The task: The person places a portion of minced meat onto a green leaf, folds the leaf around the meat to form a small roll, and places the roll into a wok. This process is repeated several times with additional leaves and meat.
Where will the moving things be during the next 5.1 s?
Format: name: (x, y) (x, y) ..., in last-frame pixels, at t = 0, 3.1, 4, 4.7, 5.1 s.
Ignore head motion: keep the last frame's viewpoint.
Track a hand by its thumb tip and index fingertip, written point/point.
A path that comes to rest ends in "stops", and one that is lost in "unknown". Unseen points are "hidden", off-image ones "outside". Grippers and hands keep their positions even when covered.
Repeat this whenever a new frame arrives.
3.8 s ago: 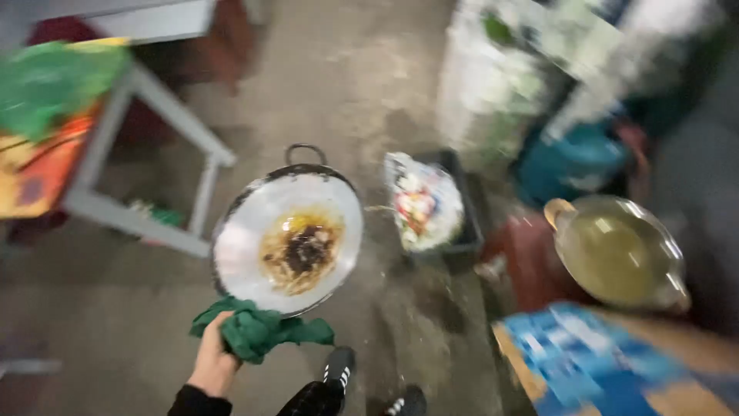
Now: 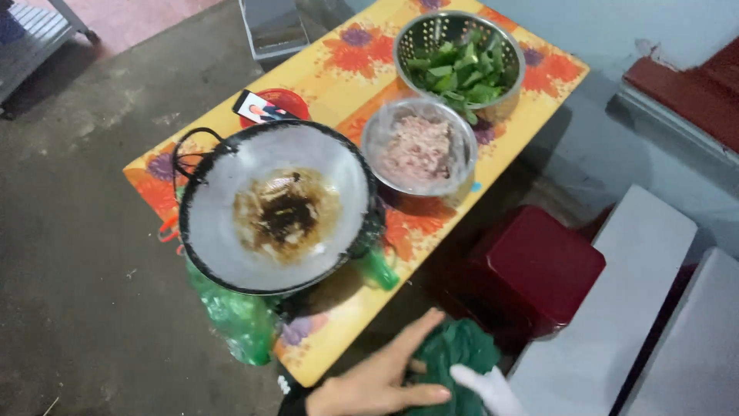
dark green cloth: (455, 364) (522, 67) (544, 74) stops
green wrapping leaf: hidden hidden hidden (473, 97) (490, 76)
left hand: (437, 390)/(440, 316) (379, 222)/(395, 223) unknown
right hand: (466, 365)/(448, 337) (533, 56)/(533, 50) (539, 72)/(548, 50) (460, 89)/(454, 90) (484, 58)/(480, 60)

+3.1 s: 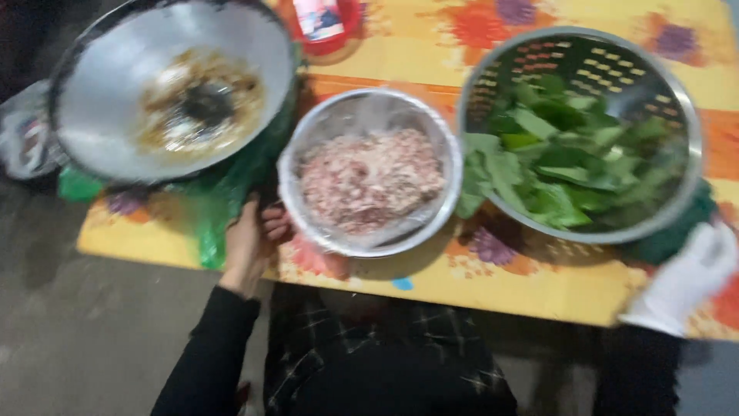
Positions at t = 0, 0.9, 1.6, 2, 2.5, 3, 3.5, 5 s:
dark green cloth: (676, 231) (696, 273) (696, 273) (696, 273) (696, 273) hidden hidden hidden
green wrapping leaf: hidden hidden (502, 183) (526, 171) (372, 259) (320, 285) (318, 275) (342, 267)
right hand: (703, 231)/(717, 224) (652, 254)/(723, 244) (494, 153)/(490, 150) (545, 136)/(537, 134) (402, 170)/(392, 156) (339, 190)/(332, 164) (337, 194)/(320, 170) (311, 239)/(299, 229)

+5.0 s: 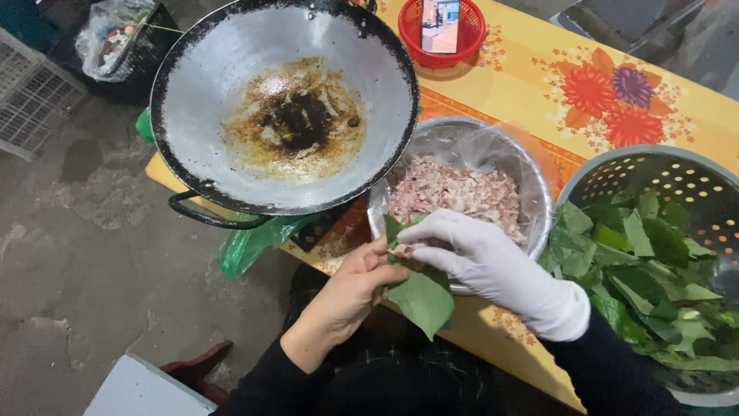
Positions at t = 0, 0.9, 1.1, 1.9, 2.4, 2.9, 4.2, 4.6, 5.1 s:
green wrapping leaf: (420, 289) (416, 298) (414, 295) (406, 287) (416, 293) (414, 295) (387, 294) (394, 291) (399, 293)
portion of minced meat: (404, 250) (401, 259) (401, 262) (390, 257) (393, 259) (403, 262) (372, 265) (378, 265) (382, 262)
left hand: (411, 272)/(420, 237) (395, 264)/(410, 251) (391, 265)/(410, 252) (377, 271)/(380, 248) (396, 279)/(399, 247) (386, 269)/(401, 260) (374, 273)/(385, 261) (383, 289)/(360, 253) (365, 264)/(357, 254)
right hand: (414, 255)/(401, 240) (406, 276)/(405, 241) (405, 276)/(405, 246) (454, 216)/(452, 213) (403, 268)/(404, 255) (402, 276)/(395, 247) (451, 214)/(442, 187) (414, 210)/(416, 210) (403, 263)/(397, 255)

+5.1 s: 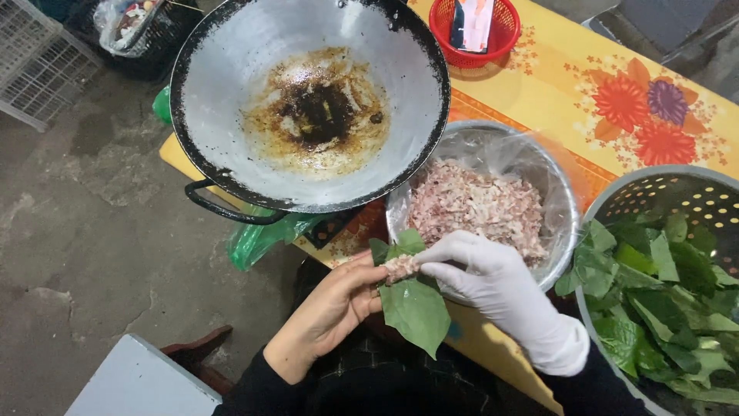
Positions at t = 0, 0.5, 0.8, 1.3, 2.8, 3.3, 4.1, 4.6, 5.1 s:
portion of minced meat: (401, 268) (415, 274) (412, 275) (410, 280) (406, 268) (409, 265) (405, 263) (410, 263) (402, 270)
left hand: (383, 269)/(372, 256) (387, 270)/(393, 250) (397, 270)/(416, 272) (402, 300)/(417, 273) (401, 285)/(397, 246) (403, 283)/(392, 240) (399, 276)/(401, 250) (399, 276)/(415, 251) (396, 276)/(420, 254)
right hand: (425, 272)/(418, 263) (417, 292)/(413, 262) (405, 284)/(402, 260) (460, 270)/(452, 237) (471, 213)/(478, 202) (471, 255)/(468, 253) (429, 276)/(424, 250) (429, 274)/(438, 260) (404, 284)/(396, 253)

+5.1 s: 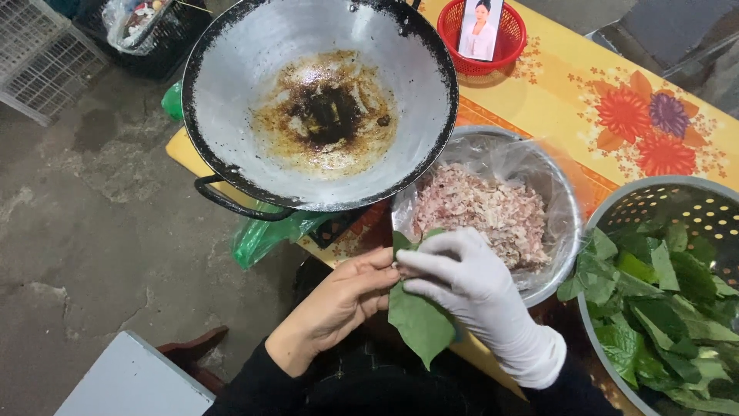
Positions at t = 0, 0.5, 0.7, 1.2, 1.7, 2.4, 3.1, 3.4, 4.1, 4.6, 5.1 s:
green wrapping leaf: (420, 310) (419, 301) (417, 304) (408, 245) (403, 242) (417, 252) (325, 117) (319, 103) (325, 118) stops
left hand: (401, 275)/(425, 254) (416, 276)/(415, 240) (420, 272)/(428, 261) (414, 279)/(415, 244) (415, 278)/(413, 260) (418, 277)/(413, 267) (273, 264)/(212, 209) (215, 271)/(162, 226) (376, 299)/(384, 233) (553, 315)/(569, 273) (607, 331)/(640, 295)
right hand: (409, 284)/(403, 252) (434, 275)/(429, 229) (429, 277)/(431, 255) (423, 262)/(426, 252) (420, 262)/(425, 252) (428, 262)/(436, 251) (347, 132)/(349, 116) (345, 105)/(331, 103) (566, 165)/(566, 149) (612, 250)/(621, 219) outside

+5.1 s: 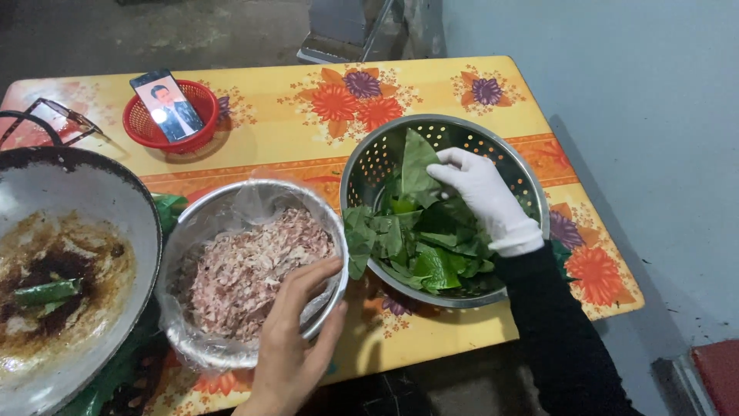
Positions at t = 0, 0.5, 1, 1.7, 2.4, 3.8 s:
small green leaf: (418, 168) (360, 239) (347, 300) (284, 360) (229, 415) (293, 358)
left hand: (343, 305)/(337, 263) (343, 265)/(334, 260) (333, 317)/(324, 285) (274, 390)/(286, 349) outside/(211, 397) (296, 372)/(299, 360)
right hand: (427, 169)/(422, 168) (372, 244)/(369, 236) (350, 274)/(349, 263) (294, 330)/(294, 326) (330, 244)/(263, 220) (293, 261)/(289, 262)

